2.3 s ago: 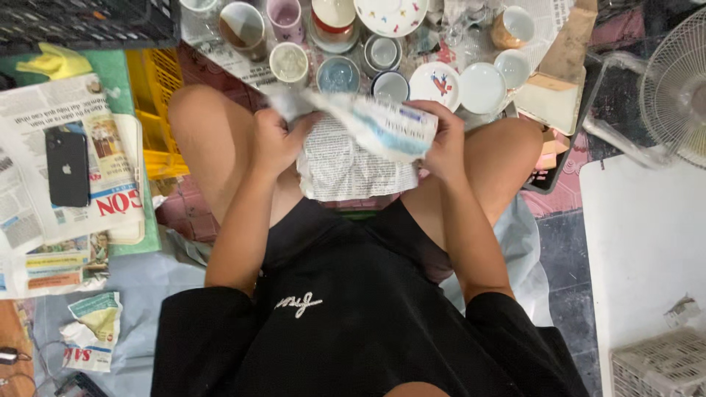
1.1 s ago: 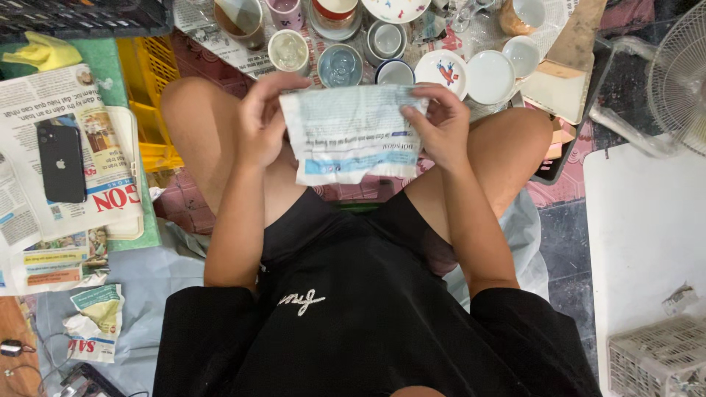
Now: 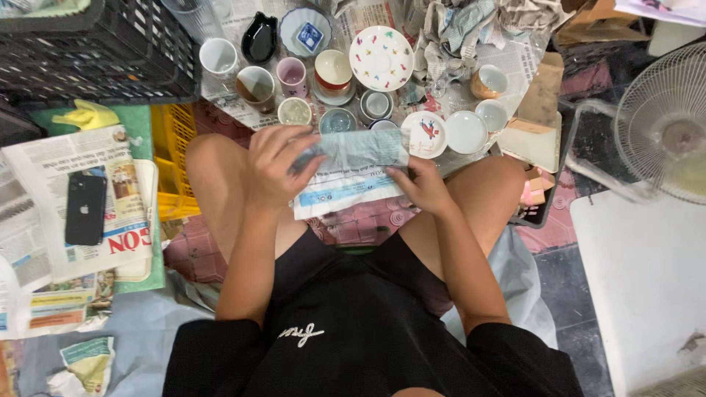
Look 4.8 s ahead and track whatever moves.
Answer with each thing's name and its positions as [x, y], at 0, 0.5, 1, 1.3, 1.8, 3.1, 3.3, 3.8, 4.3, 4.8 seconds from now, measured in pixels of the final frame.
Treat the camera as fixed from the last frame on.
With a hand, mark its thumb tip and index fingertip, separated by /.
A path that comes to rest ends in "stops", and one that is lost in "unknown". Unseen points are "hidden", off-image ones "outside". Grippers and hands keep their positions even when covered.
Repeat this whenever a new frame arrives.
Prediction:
small newspaper piece with blue print: [351, 171] [362, 196] [377, 180] [370, 178] [363, 198] [361, 183] [360, 159] [358, 147] [365, 151] [365, 169]
left hand: [323, 154]/[312, 135] [362, 169]/[356, 163] [341, 166]/[337, 162] [318, 154]/[309, 152] [362, 184]/[356, 174] [349, 172]/[348, 162] [344, 160]/[342, 150] [339, 148]/[338, 146] [343, 151]/[343, 146] [339, 154]/[342, 139]
right hand: [390, 172]/[387, 164] [385, 168]/[381, 152] [420, 136]/[414, 136] [425, 137]/[420, 135] [388, 167]/[387, 153] [433, 132]/[428, 134] [423, 140]/[433, 116] [384, 154]/[382, 150] [395, 144]/[397, 140] [391, 151]/[393, 140]

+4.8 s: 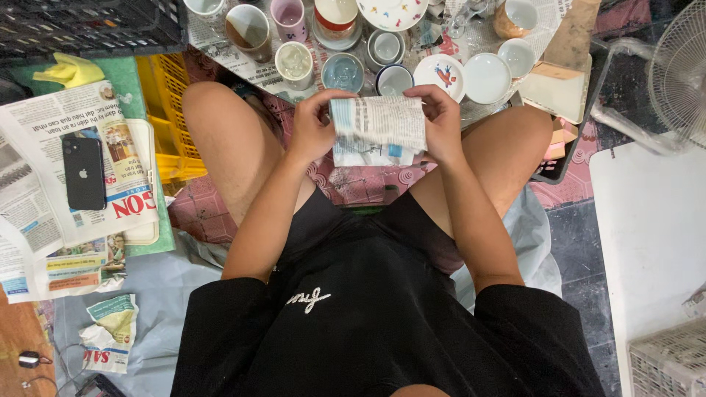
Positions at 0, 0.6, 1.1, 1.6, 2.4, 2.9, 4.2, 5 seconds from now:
small newspaper piece with blue print: [377, 129] [380, 128] [374, 112] [376, 110] [373, 113] [370, 116] [370, 130] [368, 112]
left hand: [349, 112]/[352, 95] [334, 103]/[345, 102] [345, 101]/[346, 93] [349, 111]/[351, 101] [330, 112]/[348, 107] [350, 121]/[354, 96] [349, 121]/[361, 123] [360, 113]/[358, 95]
right hand: [405, 108]/[409, 95] [420, 107]/[414, 112] [420, 106]/[426, 72] [404, 105]/[401, 91] [420, 105]/[401, 105] [401, 107]/[403, 91] [392, 124]/[382, 108] [376, 119]/[378, 107]

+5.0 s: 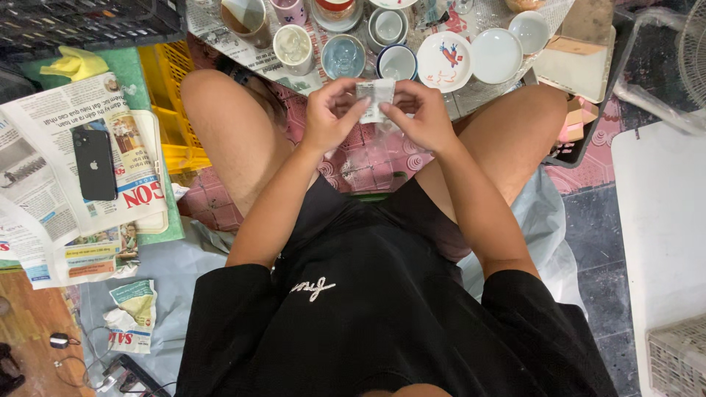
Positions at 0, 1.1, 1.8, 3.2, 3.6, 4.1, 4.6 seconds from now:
small newspaper piece with blue print: [375, 100] [380, 111] [382, 110] outside outside outside outside
left hand: [366, 102]/[364, 83] [366, 110]/[376, 98] [362, 122]/[373, 106] outside outside outside outside
right hand: [382, 108]/[385, 95] [394, 112]/[388, 98] [388, 111]/[385, 92] [354, 153]/[337, 132] [358, 141]/[338, 126] outside outside

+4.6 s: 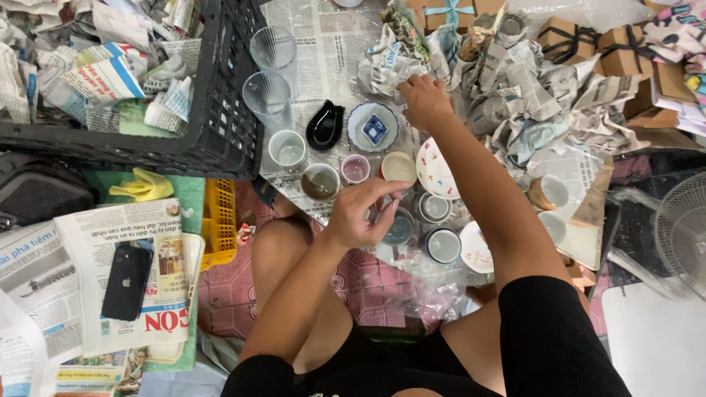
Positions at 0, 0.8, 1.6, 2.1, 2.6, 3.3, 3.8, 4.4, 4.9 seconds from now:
large crumpled newspaper sheet: [392, 64] [392, 60] [350, 180] [359, 189] [352, 186] [361, 193] [358, 184] [312, 128] [329, 184]
pale green ceramic dish: hidden hidden hidden hidden hidden [370, 174] [361, 169] [390, 156] [419, 68]
left hand: [394, 200]/[403, 182] [382, 173]/[385, 157] [320, 166]/[352, 160] [337, 164]/[369, 156] [327, 163]/[357, 154] [332, 165]/[360, 155] [335, 167]/[362, 157] [288, 151]/[309, 128] [301, 165]/[323, 147]
right hand: [405, 116]/[403, 88] [416, 86]/[413, 67] [396, 209]/[366, 192] [401, 203]/[387, 181] [394, 208]/[361, 212] [495, 193]/[450, 192] [404, 226]/[374, 204] [428, 185]/[432, 178] [431, 82]/[433, 79]

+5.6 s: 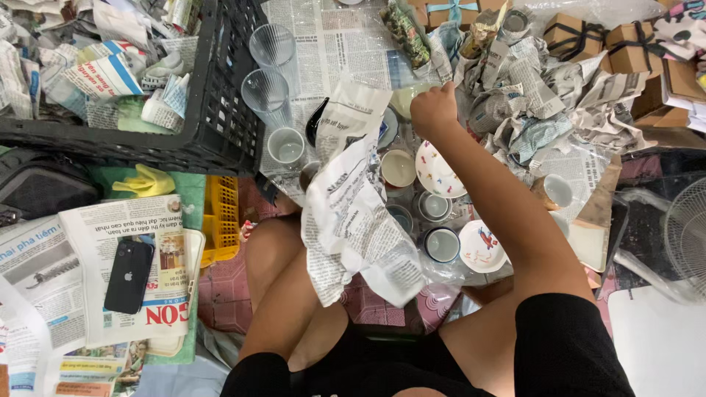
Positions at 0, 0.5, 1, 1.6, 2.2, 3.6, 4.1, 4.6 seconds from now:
large crumpled newspaper sheet: [353, 204] [353, 199] [386, 162] [342, 267] [324, 291] [252, 337] [309, 298] [305, 298]
pale green ceramic dish: [413, 99] [418, 102] [445, 133] [445, 133] hidden hidden hidden hidden
left hand: [332, 177]/[364, 165] [331, 175]/[366, 162] [326, 169]/[356, 147] [275, 262]/[340, 230] [321, 321]/[317, 282] [227, 345]/[245, 316] [239, 283]/[240, 271] [288, 325]/[259, 290]
right hand: [423, 123]/[424, 116] [414, 137]/[423, 127] [432, 270]/[432, 165] [401, 308]/[421, 258] [371, 374]/[381, 301] [319, 326]/[321, 309] [388, 307]/[390, 298] [364, 285]/[358, 269]

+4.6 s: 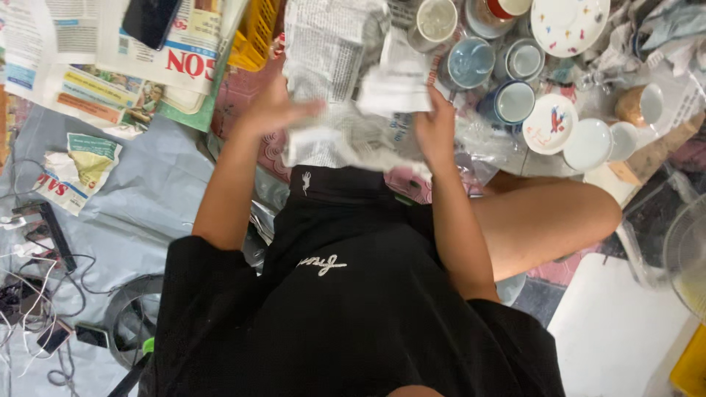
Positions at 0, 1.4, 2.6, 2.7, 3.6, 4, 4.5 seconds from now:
large crumpled newspaper sheet: [351, 88] [377, 92] [348, 146] [347, 146] [340, 112] [341, 104] [333, 100]
left hand: [325, 106]/[304, 63] [314, 137]/[308, 110] [290, 101]/[294, 100] [282, 95]/[287, 79] [300, 106]/[294, 84] [299, 113]/[297, 103] [280, 128]/[279, 110]
right hand: [416, 99]/[416, 81] [456, 74]/[454, 66] [417, 130]/[408, 133] [425, 134]/[409, 133] [386, 112]/[412, 89] [397, 101]/[397, 99] [397, 115]/[400, 121]

